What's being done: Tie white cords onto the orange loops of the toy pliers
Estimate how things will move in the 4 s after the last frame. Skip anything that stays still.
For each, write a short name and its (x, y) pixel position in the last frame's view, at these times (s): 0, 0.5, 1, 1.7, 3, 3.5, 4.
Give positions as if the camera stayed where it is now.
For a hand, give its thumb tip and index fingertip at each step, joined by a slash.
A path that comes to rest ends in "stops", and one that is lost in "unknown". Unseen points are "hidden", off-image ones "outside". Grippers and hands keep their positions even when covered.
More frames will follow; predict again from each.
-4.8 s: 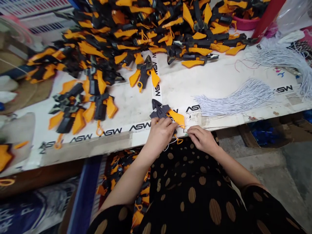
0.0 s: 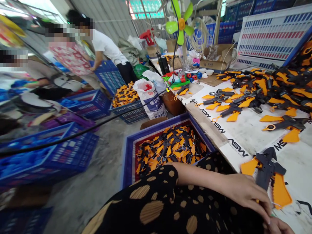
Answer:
black and orange toy pliers: (267, 169) (266, 170) (266, 170) (269, 170) (277, 178) (272, 173) (211, 145)
white cord: (273, 211) (265, 211) (273, 207) (262, 205) (266, 206) (257, 212) (203, 174)
left hand: (268, 224)/(268, 217) (261, 216)/(261, 208) (259, 209)/(263, 212) (258, 207)/(259, 206) (259, 206)/(256, 207) (273, 197)/(271, 180) (205, 159)/(205, 146)

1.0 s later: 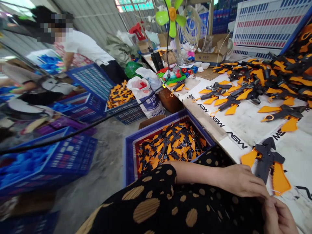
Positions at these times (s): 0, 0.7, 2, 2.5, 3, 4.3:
black and orange toy pliers: (266, 160) (269, 160) (276, 167) (272, 162) (211, 139) hidden
black and orange toy pliers with camouflage tip: (211, 95) (211, 95) (211, 95) (211, 95) (211, 95) (215, 103)
black and orange toy pliers with camouflage tip: (222, 87) (222, 87) (222, 87) (222, 87) (222, 87) (228, 94)
white cord: (273, 194) (263, 193) (267, 194) (258, 200) (204, 168) hidden
left hand: (260, 197)/(264, 199) (259, 196)/(260, 194) (260, 195)/(257, 195) (273, 185)/(270, 169) (205, 154)/(205, 141) (228, 98)/(224, 94)

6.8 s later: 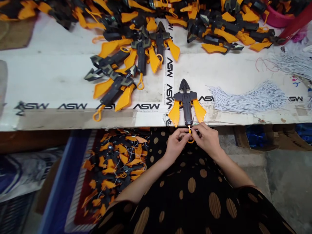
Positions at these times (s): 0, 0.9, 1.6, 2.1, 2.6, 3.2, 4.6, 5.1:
black and orange toy pliers: (186, 103) (186, 103) (187, 103) (187, 103) (187, 102) (170, 107) (181, 99) (181, 99)
white cord: (190, 128) (187, 128) (187, 128) (188, 128) (189, 128) (186, 126) (173, 124) (173, 125)
left hand: (190, 134)/(189, 131) (189, 134)/(187, 130) (187, 132)/(186, 129) (187, 132)/(187, 128) (188, 132)/(187, 128) (187, 128)/(189, 127) (172, 125)/(173, 122) (173, 124)/(173, 122)
right hand: (192, 129)/(192, 131) (192, 129)/(190, 131) (191, 129)/(188, 128) (191, 128)/(189, 129) (191, 128)/(189, 129) (188, 134)/(188, 123) (174, 122)/(177, 123) (175, 121)/(178, 122)

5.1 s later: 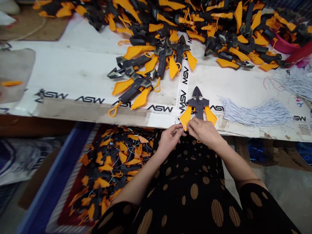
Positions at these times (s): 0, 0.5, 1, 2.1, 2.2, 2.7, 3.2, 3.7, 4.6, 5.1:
black and orange toy pliers: (198, 107) (199, 107) (199, 107) (196, 109) (194, 111) (194, 111) (195, 111) (195, 111) (201, 110) (201, 110)
white cord: (184, 129) (184, 128) (167, 131) (185, 134) (184, 137) (185, 137) (186, 134) (187, 131) (183, 139) (206, 133)
left hand: (185, 129)/(184, 127) (185, 129)/(185, 128) (155, 134)/(154, 137) (184, 137)/(184, 139) (182, 136)/(184, 138) (182, 144)/(180, 145) (186, 141)/(185, 137) (187, 139)/(189, 136) (180, 139)/(180, 140) (201, 139)/(202, 129)
right hand: (188, 126)/(190, 127) (184, 130)/(183, 127) (188, 131)/(184, 125) (187, 137)/(186, 137) (187, 138)/(185, 136) (185, 141)/(189, 140) (184, 142)/(189, 138) (188, 138)/(191, 136) (186, 141)/(187, 143) (210, 136)/(207, 133)

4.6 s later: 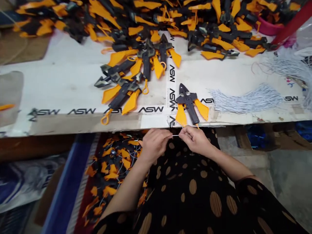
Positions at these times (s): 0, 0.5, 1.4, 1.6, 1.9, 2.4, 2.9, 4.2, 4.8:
white cord: (175, 135) (198, 126) (194, 131) (193, 134) (194, 137) (203, 136) (209, 121) (202, 134) (200, 132)
left hand: (172, 135)/(173, 137) (192, 132)/(193, 122) (200, 118)/(200, 118) (196, 117)/(197, 117) (200, 120)/(198, 120) (204, 116)/(207, 108) (204, 123)/(208, 116) (201, 135)/(197, 139) (198, 134)/(197, 134)
right hand: (179, 136)/(180, 138) (203, 128)/(200, 126) (192, 141)/(188, 139) (201, 138)/(199, 135) (207, 132)/(204, 130) (210, 119)/(207, 119) (213, 123)/(211, 122) (204, 135)/(201, 138) (198, 135)/(199, 136)

